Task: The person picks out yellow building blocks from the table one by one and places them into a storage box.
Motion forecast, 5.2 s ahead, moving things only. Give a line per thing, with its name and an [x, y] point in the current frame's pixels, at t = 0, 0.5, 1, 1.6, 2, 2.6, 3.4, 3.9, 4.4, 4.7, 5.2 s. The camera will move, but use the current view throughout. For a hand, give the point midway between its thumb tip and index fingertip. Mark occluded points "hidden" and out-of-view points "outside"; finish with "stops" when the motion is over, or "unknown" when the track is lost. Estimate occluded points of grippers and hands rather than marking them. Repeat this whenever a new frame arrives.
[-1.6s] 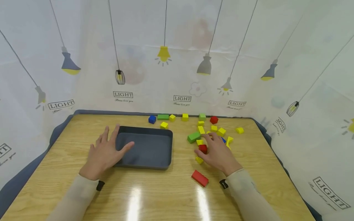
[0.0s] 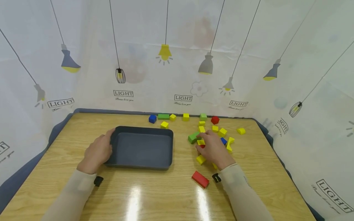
flat yellow rectangular block: [201, 142] [199, 142] [198, 142] [189, 141] [171, 146] [160, 158] stops
right hand: [195, 141] [195, 142] [194, 142] [185, 140] [168, 145] [158, 155] [174, 146] [189, 147] [194, 153] [196, 157] [196, 160]

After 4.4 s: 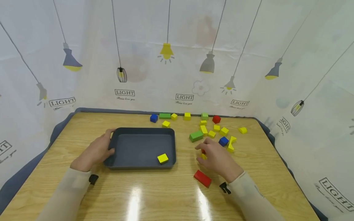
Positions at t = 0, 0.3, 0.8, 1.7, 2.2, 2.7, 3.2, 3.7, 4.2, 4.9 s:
flat yellow square block: [204, 157] [203, 158] [201, 158] [197, 155] [186, 149] [163, 150] [137, 157] [130, 157] [135, 158] [135, 158]
right hand: [196, 152] [198, 156] [198, 159] [194, 154] [183, 149] [162, 150] [140, 156] [133, 156] [135, 154] [154, 152]

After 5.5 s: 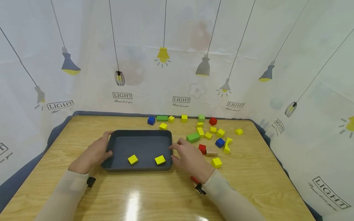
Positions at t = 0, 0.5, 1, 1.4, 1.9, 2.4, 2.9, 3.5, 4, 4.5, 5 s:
yellow cube block: [217, 163] [217, 162] [217, 161] [217, 161] [216, 161] [216, 161] [212, 159] [196, 151] [176, 143] [162, 142] [158, 143]
right hand: [171, 152] [191, 152] [205, 155] [210, 159] [211, 160] [211, 160] [207, 158] [192, 149] [174, 142] [161, 140] [158, 141]

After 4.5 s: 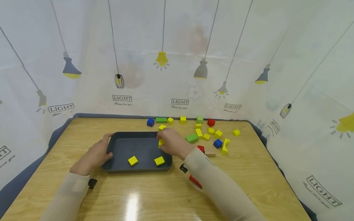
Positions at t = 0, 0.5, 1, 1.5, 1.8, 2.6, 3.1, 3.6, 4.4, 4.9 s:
yellow half-round block: [236, 133] [236, 133] [236, 133] [236, 133] [236, 133] [235, 132] [234, 131] [235, 133] [233, 131] [227, 130]
right hand: [160, 142] [157, 142] [161, 140] [175, 134] [185, 131] [217, 126] [229, 129] [232, 132] [229, 130] [222, 129]

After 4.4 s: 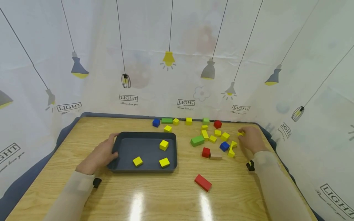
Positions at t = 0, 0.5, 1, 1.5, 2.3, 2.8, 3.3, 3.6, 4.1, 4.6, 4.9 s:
yellow half-round block: [241, 134] [235, 132] [223, 131] [206, 131] [170, 138] [156, 145] [155, 152] stops
right hand: [236, 132] [229, 131] [217, 131] [201, 131] [170, 138] [156, 145] [154, 147] [157, 144] [173, 141] [192, 139] [205, 138]

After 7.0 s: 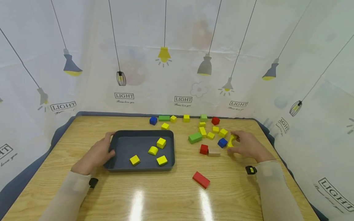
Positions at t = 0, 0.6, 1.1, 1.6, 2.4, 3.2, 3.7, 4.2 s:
yellow arch block: [231, 142] [219, 141] [193, 142] [178, 143] [168, 151] stops
right hand: [226, 139] [214, 140] [191, 140] [176, 141] [166, 145] [164, 132] [160, 124] [160, 125]

